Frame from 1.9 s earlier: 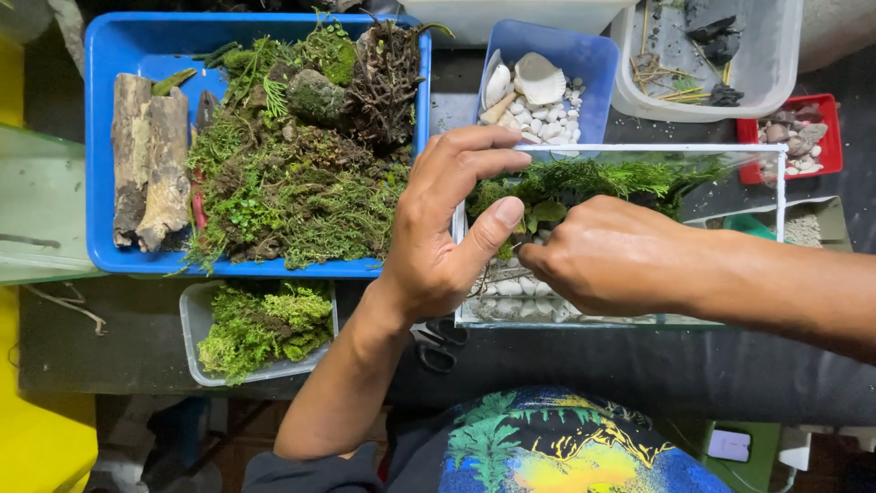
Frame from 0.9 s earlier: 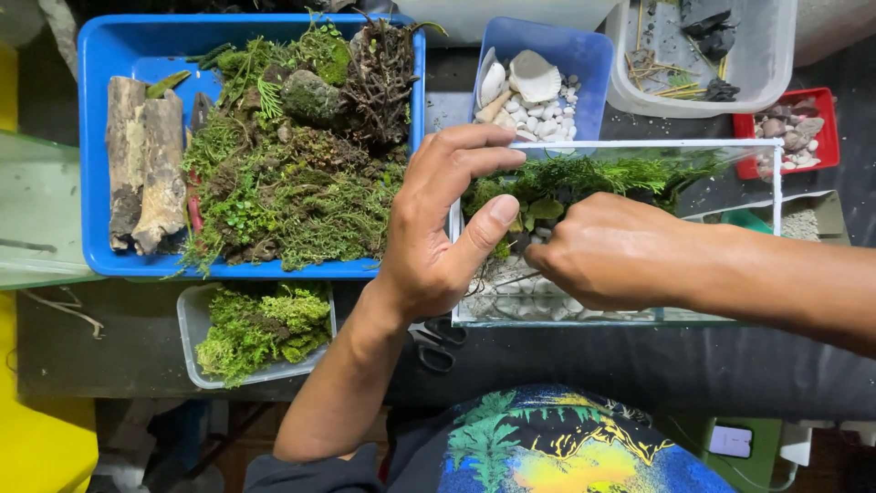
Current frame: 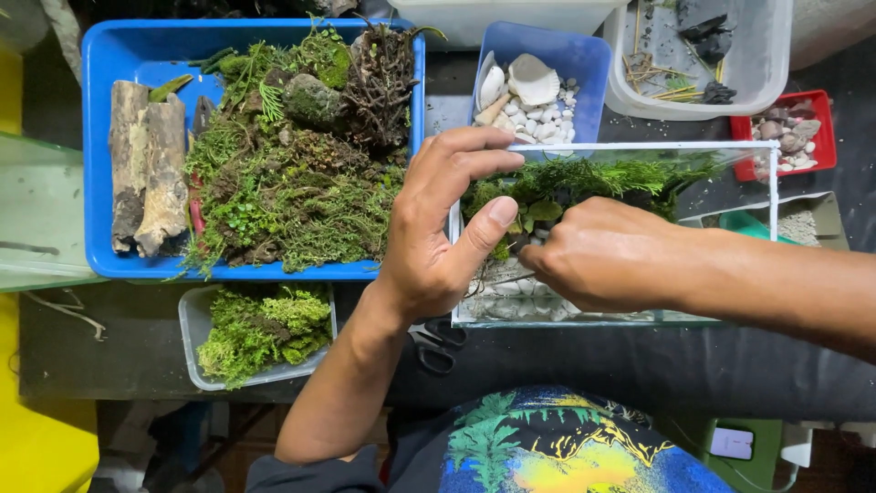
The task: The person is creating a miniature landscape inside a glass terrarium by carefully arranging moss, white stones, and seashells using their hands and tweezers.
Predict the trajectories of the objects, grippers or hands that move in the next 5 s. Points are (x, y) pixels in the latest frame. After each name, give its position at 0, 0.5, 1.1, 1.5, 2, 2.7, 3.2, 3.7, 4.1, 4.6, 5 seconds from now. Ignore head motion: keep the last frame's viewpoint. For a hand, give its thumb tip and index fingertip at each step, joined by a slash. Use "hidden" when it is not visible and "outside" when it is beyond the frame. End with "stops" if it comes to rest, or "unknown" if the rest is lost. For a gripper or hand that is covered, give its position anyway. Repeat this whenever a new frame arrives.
metal tweezers: hidden hidden (515, 266) (524, 261) (531, 261) (547, 263) (706, 245) (604, 250) (544, 253) (540, 254) hidden
right hand: (553, 267)/(567, 266) (541, 266)/(566, 262) (543, 260)/(564, 258) (557, 253)/(578, 257) (562, 255)/(586, 256) (577, 258)/(606, 262) (733, 277)/(741, 258) (676, 284)/(684, 264) (594, 258)/(611, 267) (579, 260)/(585, 255) (561, 261)/(565, 250)

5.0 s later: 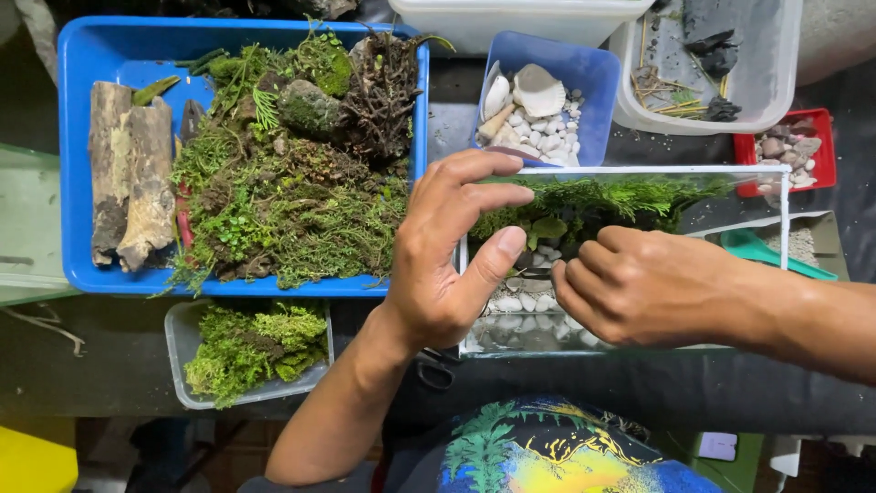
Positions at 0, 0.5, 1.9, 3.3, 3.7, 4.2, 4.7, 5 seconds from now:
right hand: (570, 282)/(573, 271) (562, 283)/(590, 286) (604, 285)/(604, 281) (566, 282)/(583, 279) (579, 276)/(600, 287) (584, 283)/(601, 295) (628, 284)/(603, 274) (618, 287)/(605, 279)

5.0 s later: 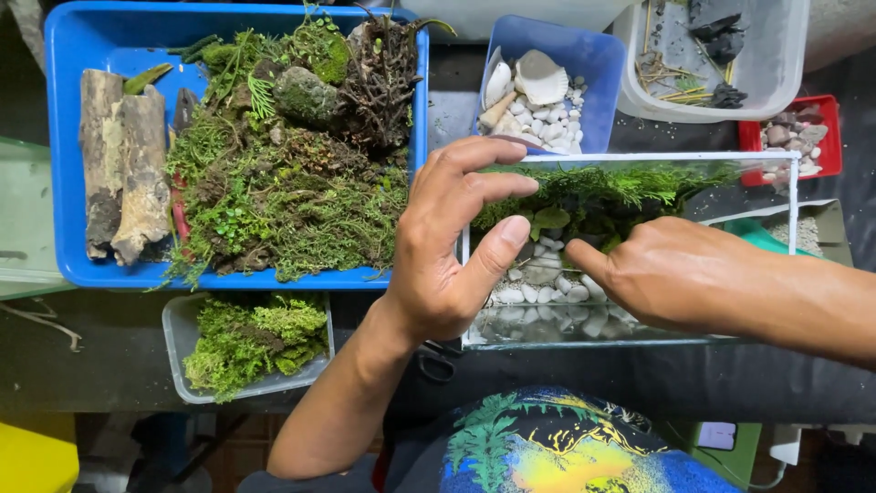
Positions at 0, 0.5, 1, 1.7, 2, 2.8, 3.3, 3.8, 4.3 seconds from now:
right hand: (619, 277)/(605, 269) (600, 273)/(598, 274) (597, 271)/(602, 274) (627, 269)/(619, 276) (656, 262)/(638, 260) (638, 257)/(621, 252) (637, 261)/(628, 261) (635, 255)/(619, 252) (627, 257)/(612, 253)

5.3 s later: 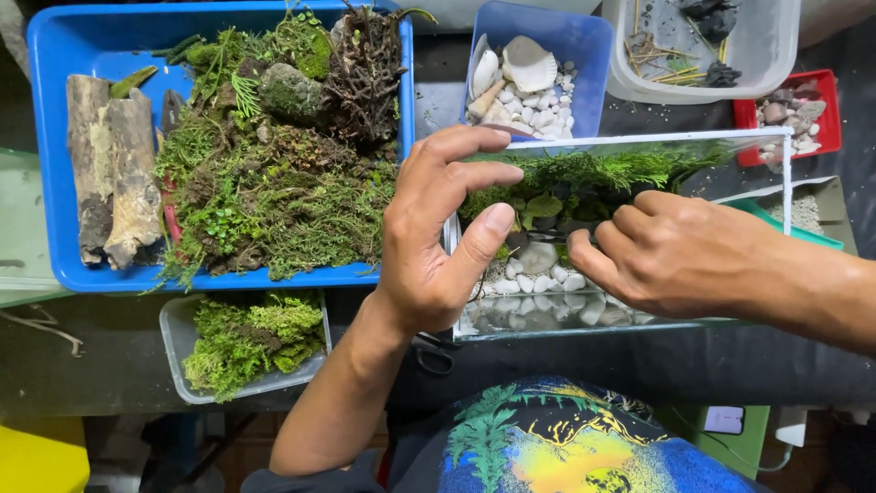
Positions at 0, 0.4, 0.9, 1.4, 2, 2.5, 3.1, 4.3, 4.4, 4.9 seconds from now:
metal tweezers: (553, 238) (579, 243) hidden hidden hidden hidden hidden hidden hidden hidden
left hand: (500, 209)/(517, 179) (500, 210)/(518, 179) (505, 209)/(520, 178) (509, 204)/(521, 175) (518, 209)/(526, 172) (525, 264)/(519, 280) (509, 251)/(502, 282) (521, 265)/(518, 270) stops
right hand: (599, 255)/(590, 237) (626, 257)/(631, 251) (602, 238)/(608, 249) (609, 237)/(610, 245) (630, 238)/(622, 241) (610, 249)/(603, 248) (619, 254)/(613, 260) (615, 252)/(618, 266) (615, 250)/(620, 264) (608, 263)/(609, 263)

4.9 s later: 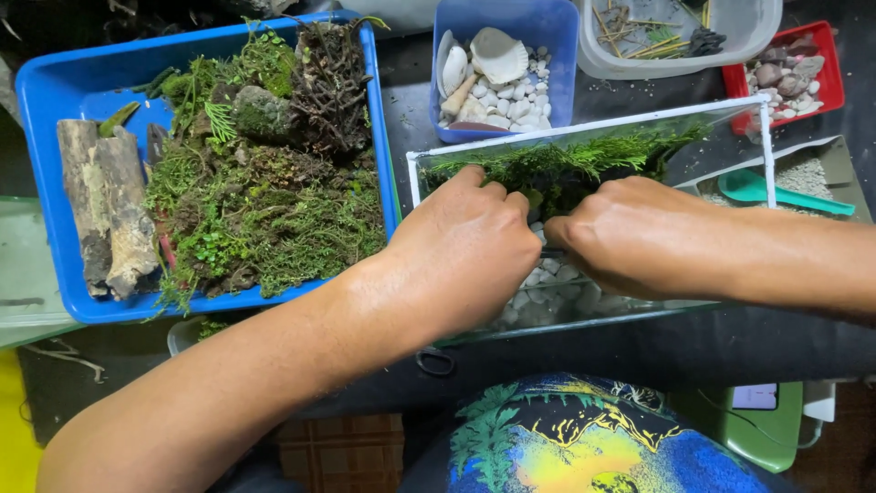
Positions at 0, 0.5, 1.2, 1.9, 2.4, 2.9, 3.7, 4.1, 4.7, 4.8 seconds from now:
metal tweezers: hidden hidden (583, 255) (639, 237) (578, 236) (546, 246) hidden hidden hidden hidden
left hand: (501, 258)/(499, 264) (503, 256)/(501, 266) (499, 257)/(518, 247) (519, 215)/(531, 236) (493, 224)/(527, 180) (533, 216)/(558, 186) (536, 211)/(563, 184) (533, 209)/(561, 183) (544, 214)/(567, 190) (544, 213)/(565, 193)
right hand: (594, 249)/(595, 248) (572, 250)/(593, 255) (618, 265)/(629, 260) (698, 261)/(679, 246) (626, 223)/(656, 241) (579, 242)/(607, 249) (584, 229)/(591, 239) (589, 225)/(591, 237) (577, 244)/(584, 245) (576, 244)/(590, 236)

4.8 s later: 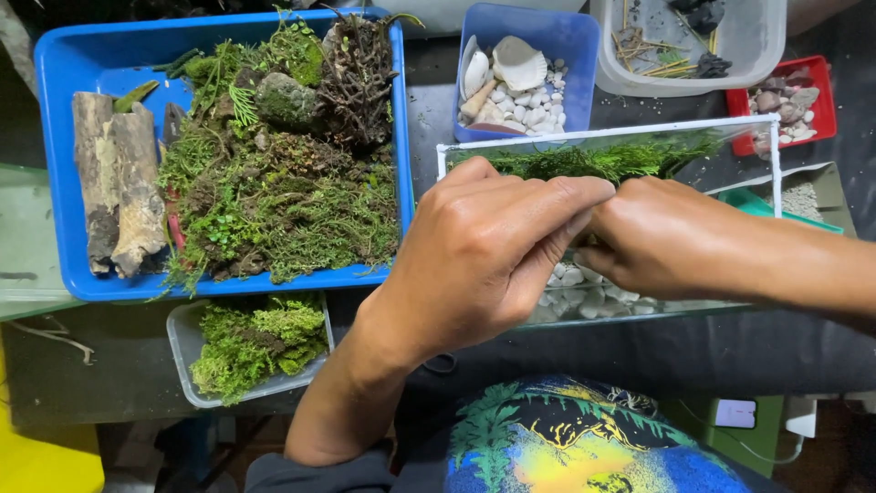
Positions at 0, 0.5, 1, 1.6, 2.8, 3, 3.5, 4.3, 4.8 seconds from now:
left hand: (582, 215)/(602, 197) (565, 218)/(607, 196) (578, 216)/(606, 199) (580, 209)/(601, 185) (580, 204)/(605, 181) (579, 205)/(604, 178) (579, 208)/(607, 178) (578, 206)/(602, 183) (574, 208)/(601, 185)
right hand: (587, 253)/(601, 246) (580, 235)/(606, 241) (574, 244)/(592, 239) (591, 245)/(598, 253) (583, 247)/(610, 259) (582, 251)/(593, 258) (566, 265)/(570, 256) (634, 232)/(639, 235) (653, 228)/(641, 234)

